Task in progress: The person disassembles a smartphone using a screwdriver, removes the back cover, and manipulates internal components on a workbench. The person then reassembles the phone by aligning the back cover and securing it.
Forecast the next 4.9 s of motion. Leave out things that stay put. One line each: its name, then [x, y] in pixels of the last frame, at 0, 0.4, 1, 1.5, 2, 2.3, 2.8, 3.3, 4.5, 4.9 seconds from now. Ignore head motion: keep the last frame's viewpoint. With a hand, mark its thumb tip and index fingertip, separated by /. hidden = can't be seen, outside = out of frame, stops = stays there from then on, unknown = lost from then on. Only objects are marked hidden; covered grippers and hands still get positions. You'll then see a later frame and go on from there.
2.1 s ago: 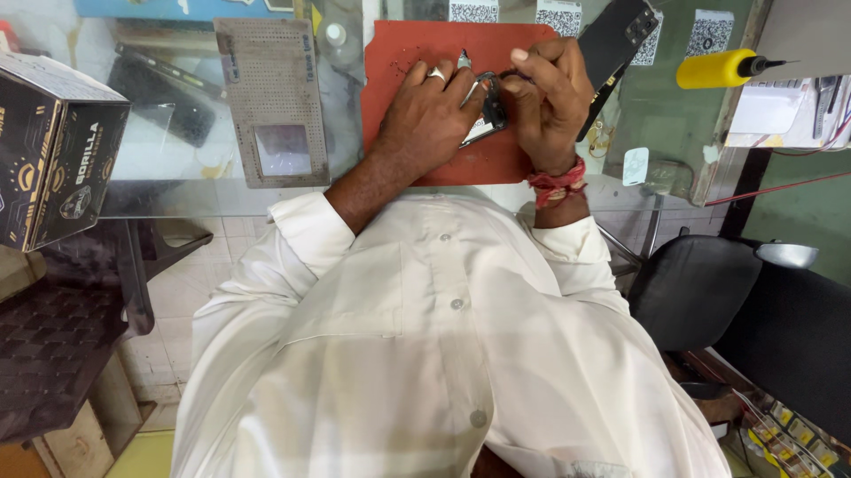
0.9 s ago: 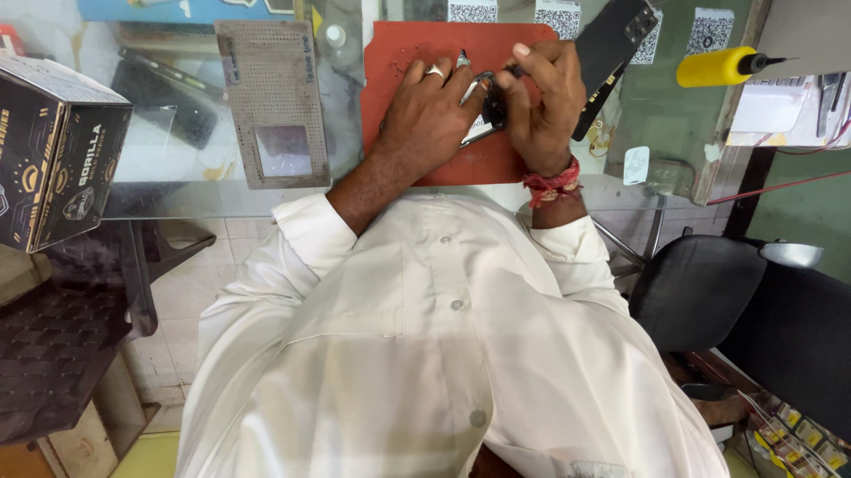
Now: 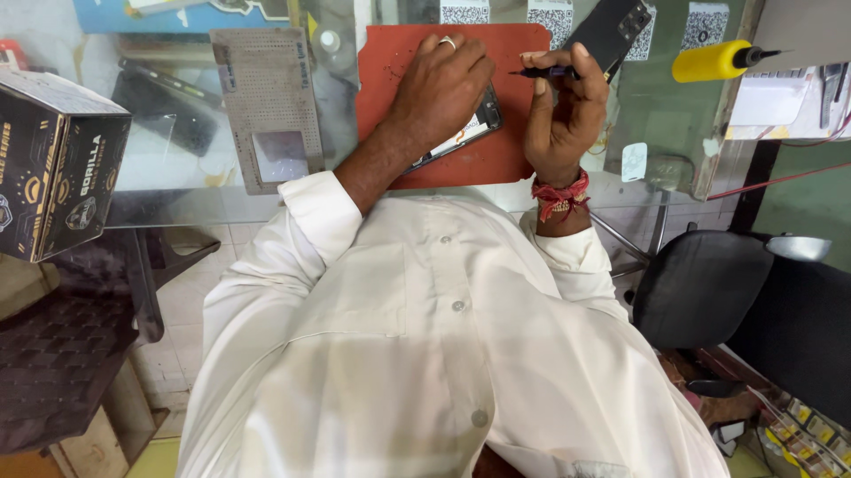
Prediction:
opened black smartphone: [465, 131] [465, 131] [465, 131] [465, 131] [459, 109] [464, 112] [467, 114] [469, 113] [411, 129] [416, 124]
blue and black precision screwdriver: [545, 72] [537, 82] [527, 80] [521, 74] [500, 73] [499, 72] [495, 73] [501, 65] [488, 66] [480, 65]
left hand: [480, 81]/[477, 78] [485, 81]/[485, 78] [406, 48]/[413, 22] [403, 55]/[410, 24] [465, 151]/[468, 102] [467, 149]/[465, 102] [465, 145]/[467, 99] [467, 149]/[469, 99] [407, 181]/[393, 103] [407, 182]/[390, 103]
right hand: [542, 79]/[578, 48] [528, 90]/[566, 59] [516, 86]/[550, 52] [510, 78]/[542, 45] [497, 77]/[506, 53] [506, 71]/[505, 44] [499, 71]/[496, 44] [508, 70]/[505, 44] [493, 67]/[498, 30] [471, 73]/[486, 31]

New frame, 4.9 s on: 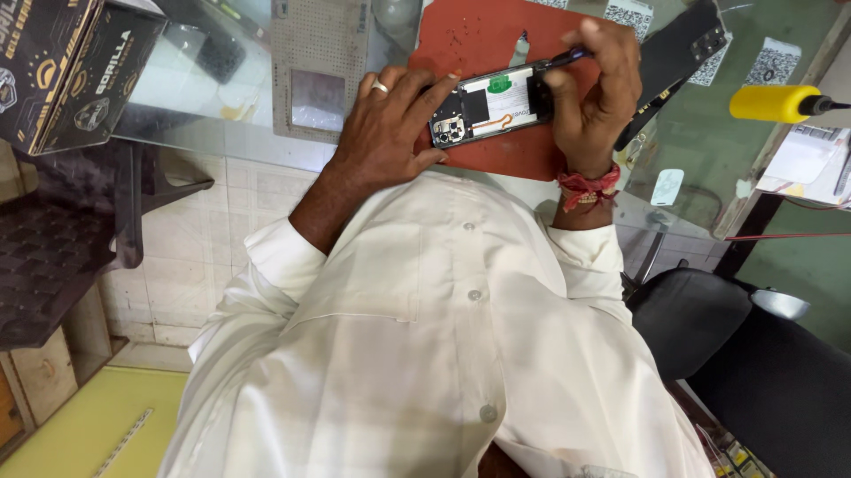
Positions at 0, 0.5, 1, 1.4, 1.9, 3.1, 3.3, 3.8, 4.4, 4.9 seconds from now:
opened black smartphone: [491, 105] [506, 106] [518, 101] [521, 103] [515, 109] [515, 109] [515, 109] [515, 109] [489, 95] [507, 71]
blue and black precision screwdriver: [564, 58] [576, 60] [584, 56] [578, 62] [576, 67] [692, 92] [670, 65] outside stops
left hand: [444, 163]/[452, 76] [472, 168]/[476, 100] [485, 154]/[492, 107] [487, 153]/[498, 97] [524, 79]/[527, 72] [518, 57]/[529, 51] [463, 32]/[477, 15] [448, 74]/[448, 39] [462, 125]/[462, 67] [494, 75]/[489, 52]
right hand: [550, 65]/[584, 24] [585, 63]/[607, 17] [577, 59]/[601, 15] [563, 67]/[603, 30] [576, 77]/[607, 33] [673, 85]/[744, 74] [667, 63]/[689, 73] outside [505, 147]/[514, 92] [534, 101]/[536, 85]

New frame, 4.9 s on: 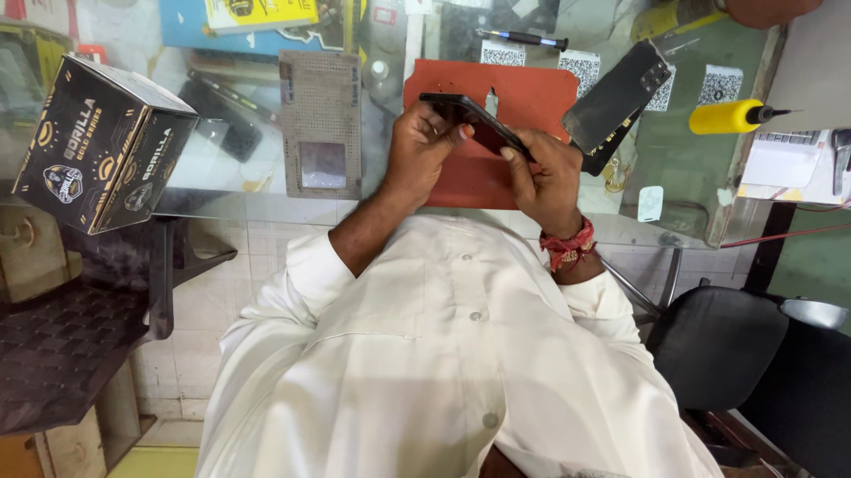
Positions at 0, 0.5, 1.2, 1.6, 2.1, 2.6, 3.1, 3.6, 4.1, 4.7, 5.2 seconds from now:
opened black smartphone: [479, 122] [514, 142] [483, 115] [495, 127] [492, 128] [482, 131] [479, 127] [477, 130] [475, 133] [497, 142] [518, 154]
left hand: [471, 127]/[464, 111] [499, 149]/[503, 109] [455, 89]/[465, 88] [460, 88]/[494, 118] [476, 90]/[473, 106] [473, 97]/[444, 100] [477, 98]/[436, 84] [476, 110]/[431, 82] [498, 135]/[456, 77] [524, 146]/[504, 88] [521, 150]/[524, 105]
right hand: [505, 143]/[504, 130] [515, 148]/[533, 137] [510, 146]/[525, 142] [513, 152]/[532, 138] [553, 149]/[549, 144] [538, 156]/[534, 146] [537, 158]/[535, 147] [533, 165]/[529, 159] [522, 187]/[519, 178] [517, 187]/[519, 178] [531, 166]/[532, 158]

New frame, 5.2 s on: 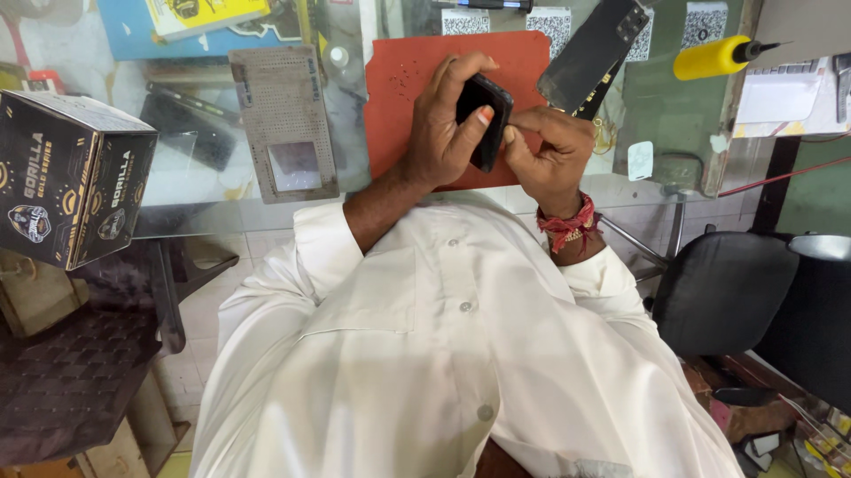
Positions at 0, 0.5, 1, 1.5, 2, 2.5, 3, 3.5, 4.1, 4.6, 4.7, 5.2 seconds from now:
opened black smartphone: [487, 117] [487, 112] [495, 127] [517, 146] [516, 161] [532, 135] [463, 111] [471, 88] [474, 85] [485, 87] [491, 91] [510, 100]
left hand: [490, 111]/[487, 61] [509, 131]/[505, 65] [509, 141]/[507, 59] [522, 148]/[555, 79] [524, 160]/[576, 109] [509, 134]/[502, 47] [452, 75]/[434, 63] [492, 65]/[470, 31] [497, 67]/[477, 32] [513, 79]/[495, 41] [517, 84]/[502, 43] [536, 79]/[530, 49]
right hand: [504, 127]/[505, 118] [524, 118]/[524, 103] [534, 145]/[534, 132] [538, 152]/[550, 141] [545, 146]/[544, 146] [585, 139]/[582, 127] [525, 155]/[526, 138] [510, 145]/[508, 126] [510, 139]/[505, 122] [512, 130]/[512, 113] [514, 125]/[515, 113] [532, 110]/[534, 91]

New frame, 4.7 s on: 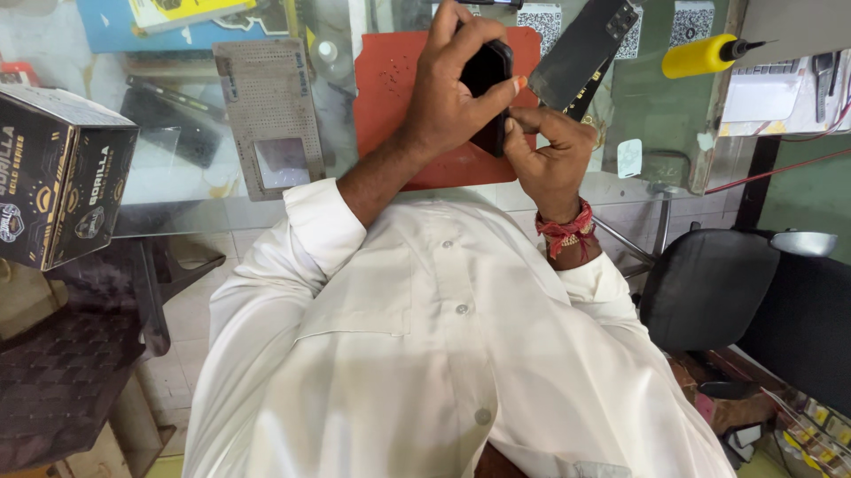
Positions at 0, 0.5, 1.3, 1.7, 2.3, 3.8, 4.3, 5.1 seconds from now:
opened black smartphone: [488, 88] [507, 97] [519, 98] [513, 106] [531, 124] [529, 124] [526, 128] [510, 126]
left hand: [514, 81]/[499, 38] [534, 76]/[528, 45] [522, 114]/[535, 43] [518, 123]/[535, 23] [517, 130]/[573, 83] [525, 144]/[538, 88] [518, 147]/[540, 93] [494, 127]/[530, 99]
right hand: [510, 122]/[511, 110] [528, 107]/[530, 88] [544, 100]/[550, 79] [542, 100]/[542, 93] [551, 139]/[553, 125] [566, 157]/[568, 142] [561, 148]/[564, 133] [546, 147]/[545, 129]

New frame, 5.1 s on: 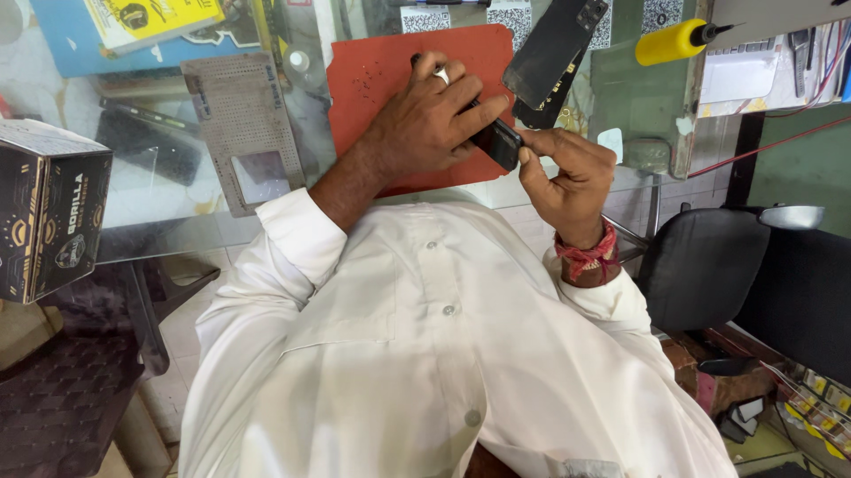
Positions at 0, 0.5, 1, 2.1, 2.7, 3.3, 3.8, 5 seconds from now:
opened black smartphone: [487, 130] [484, 128] [466, 109] [424, 83] [417, 86] [432, 95] [433, 98] [467, 81]
left hand: [472, 131]/[504, 102] [484, 121]/[504, 106] [474, 119]/[495, 83] [418, 67]/[385, 16] [391, 76]/[377, 6] [365, 69]/[432, 33] [335, 120]/[349, 96] [409, 112]/[393, 71]
right hand: [524, 149]/[522, 132] [522, 154]/[522, 129] [498, 155]/[504, 136] [474, 149]/[468, 134] [463, 153]/[460, 143] [435, 166]/[467, 100] [421, 171]/[475, 107] [477, 95]/[470, 78]

